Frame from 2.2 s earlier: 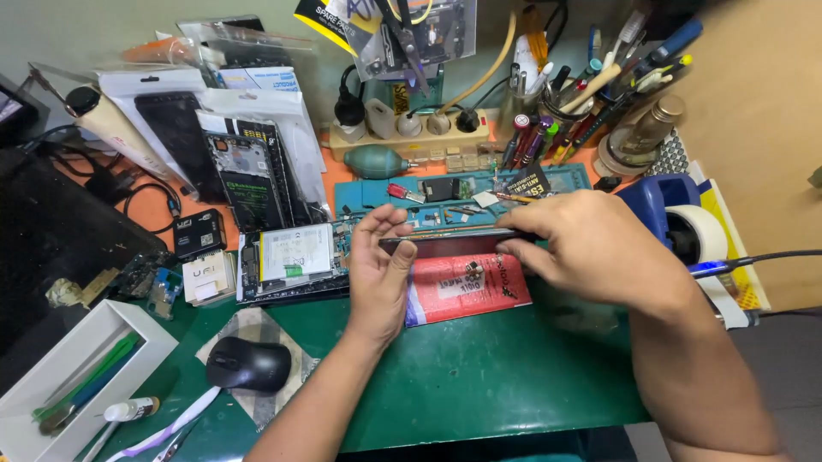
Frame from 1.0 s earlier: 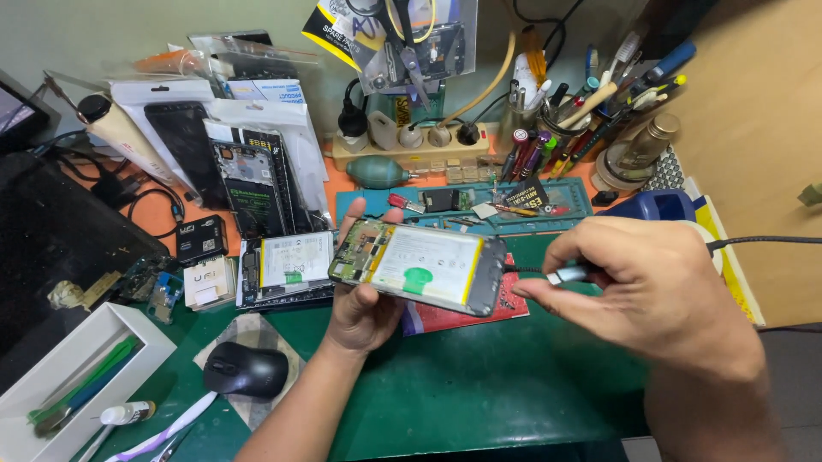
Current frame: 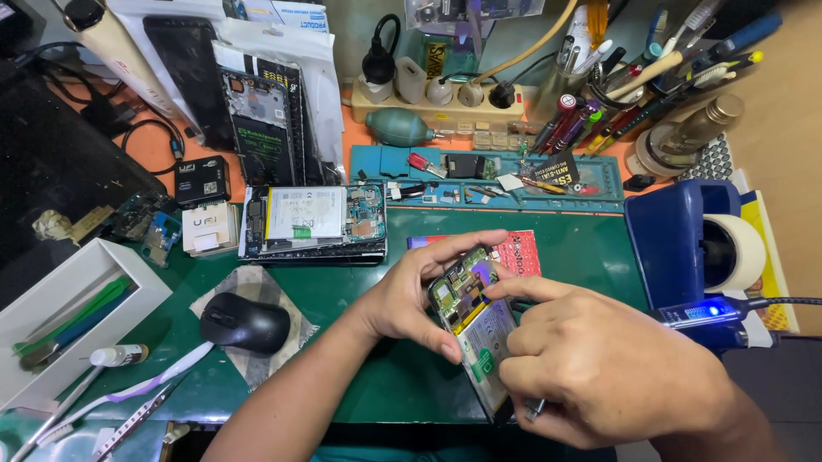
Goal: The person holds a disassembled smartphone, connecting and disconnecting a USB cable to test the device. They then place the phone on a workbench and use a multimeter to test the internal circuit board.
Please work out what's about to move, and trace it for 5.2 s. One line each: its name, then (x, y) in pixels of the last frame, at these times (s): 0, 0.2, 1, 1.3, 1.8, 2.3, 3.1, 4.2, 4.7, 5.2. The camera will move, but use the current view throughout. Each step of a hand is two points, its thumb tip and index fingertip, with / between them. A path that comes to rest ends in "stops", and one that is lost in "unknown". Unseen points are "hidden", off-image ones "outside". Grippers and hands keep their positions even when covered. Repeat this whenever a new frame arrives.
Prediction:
opened smartphone with black screen and exposed battery: (480, 329) (476, 327) (441, 240) (430, 231) (435, 232) (441, 232) (480, 237) (494, 238) stops
braided USB cable with blue LED meter: (701, 313) (702, 312) (732, 271) (764, 289) (771, 284) (766, 284) (754, 309) (783, 283) stops
left hand: (453, 359)/(495, 237) (448, 356)/(497, 230) (394, 263)/(390, 168) (373, 250)/(377, 161) (391, 261)/(376, 167) (407, 268)/(381, 179) (432, 243)/(429, 199) (426, 223)/(418, 226) stops
right hand: (506, 397)/(538, 396) (509, 393)/(545, 396) (559, 272)/(551, 254) (553, 284)/(539, 240) (549, 281)/(541, 234) (549, 274)/(571, 247) (529, 283)/(486, 219) (535, 274)/(534, 275) (536, 273)/(544, 275) (535, 276)/(542, 275)

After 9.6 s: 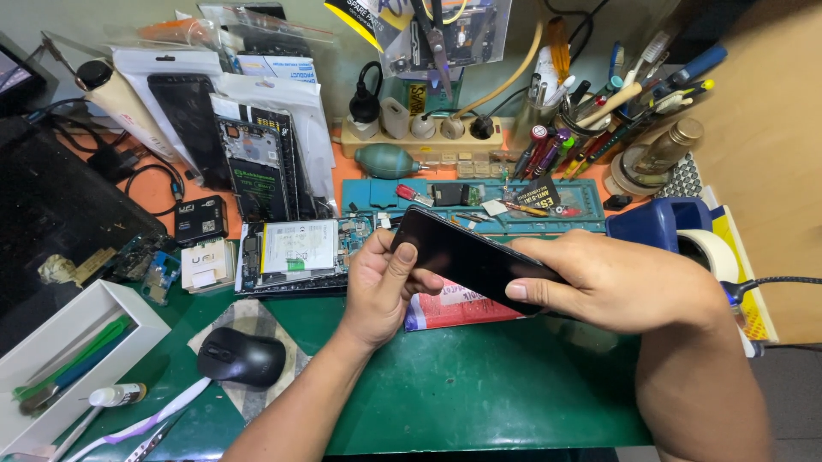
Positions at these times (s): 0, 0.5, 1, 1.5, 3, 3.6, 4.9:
braided USB cable with blue LED meter: (732, 291) (732, 291) (732, 291) (731, 291) (733, 292) (733, 293) (711, 293)
left hand: (412, 249)/(403, 256) (411, 248)/(404, 255) (411, 249)/(402, 257) (411, 247)/(402, 257) (413, 247)/(408, 252) (412, 249)/(404, 260) (399, 299)/(414, 213)
right hand: (510, 291)/(520, 293) (512, 291)/(520, 291) (509, 293)/(520, 290) (508, 293)/(521, 292) (511, 291)/(523, 292) (511, 293)/(523, 292) (511, 319)/(446, 228)

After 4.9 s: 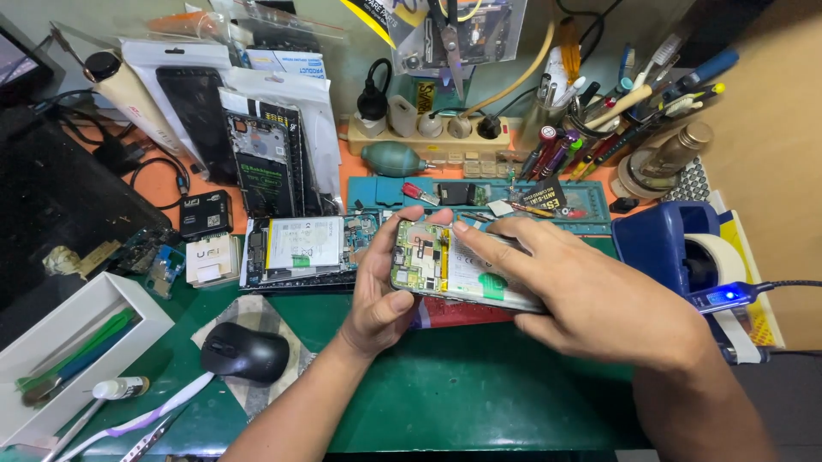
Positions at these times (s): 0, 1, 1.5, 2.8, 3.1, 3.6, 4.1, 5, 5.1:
opened smartphone with black screen and exposed battery: (473, 267) (475, 279) (498, 261) (496, 277) (495, 271) (480, 249) (475, 247) (466, 256) (464, 251)
braided USB cable with blue LED meter: (723, 298) (729, 323) (762, 307) (754, 312) (761, 304) (787, 272) (764, 256) (737, 244) (744, 250)
left hand: (408, 297)/(423, 211) (416, 296)/(429, 208) (455, 271)/(447, 249) (463, 278)/(460, 257) (457, 271)/(453, 250) (436, 252)/(431, 232) (430, 249)/(426, 233) (419, 240)/(419, 233) (417, 239)/(416, 232)
right hand: (518, 321)/(456, 228) (519, 338)/(446, 250) (536, 276)/(531, 266) (526, 282)/(524, 275) (534, 284)/(522, 242) (577, 252)/(570, 232) (570, 253)/(572, 231) (555, 262)/(551, 259) (548, 269)/(555, 266)

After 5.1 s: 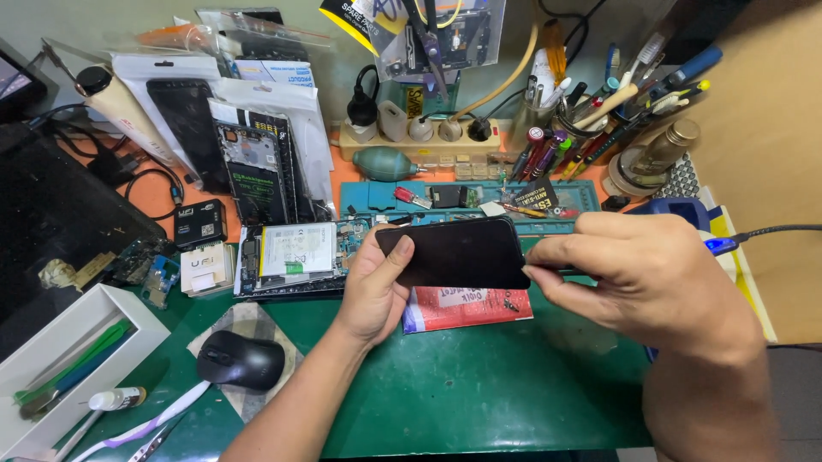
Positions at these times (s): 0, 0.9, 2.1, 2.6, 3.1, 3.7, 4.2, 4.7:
opened smartphone with black screen and exposed battery: (453, 253) (452, 261) (469, 265) (444, 255) (455, 265) (476, 259) (473, 245) (470, 246)
braided USB cable with blue LED meter: (721, 244) (733, 263) (728, 294) stops
left hand: (407, 242)/(406, 235) (404, 243)/(401, 240) (422, 251)/(427, 250) (436, 256)/(436, 253) (424, 248)/(427, 247) (415, 244)/(422, 236) (427, 252)/(423, 231) (426, 249)/(419, 228)
right hand: (533, 268)/(539, 265) (554, 272)/(541, 254) unknown

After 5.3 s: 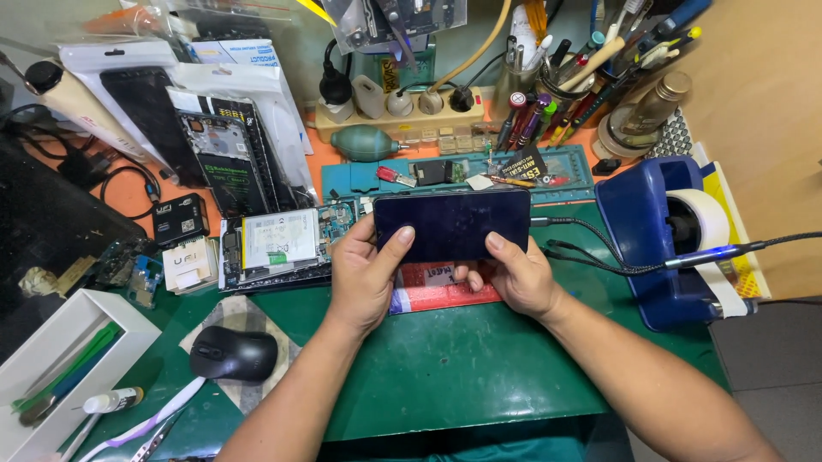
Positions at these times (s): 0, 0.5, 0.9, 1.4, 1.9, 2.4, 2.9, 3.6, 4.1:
opened smartphone with black screen and exposed battery: (452, 226) (454, 228) (455, 228) (454, 230) (455, 229) (460, 228) (484, 255) (487, 255) (476, 251)
left hand: (408, 230)/(401, 208) (411, 232)/(405, 209) (412, 232)/(404, 210) (410, 230)/(405, 208) (412, 229)/(405, 208) (429, 248)/(414, 222) (455, 281)/(434, 250) (450, 268)/(439, 253) (438, 253)/(436, 252)
right hand: (490, 237)/(457, 249) (488, 245)/(461, 254) (480, 249)/(464, 264) (460, 260)/(470, 283) (461, 260)/(468, 279) (468, 260)/(468, 255) (504, 264)/(488, 221) (524, 251)/(485, 226) (490, 257)/(476, 238)

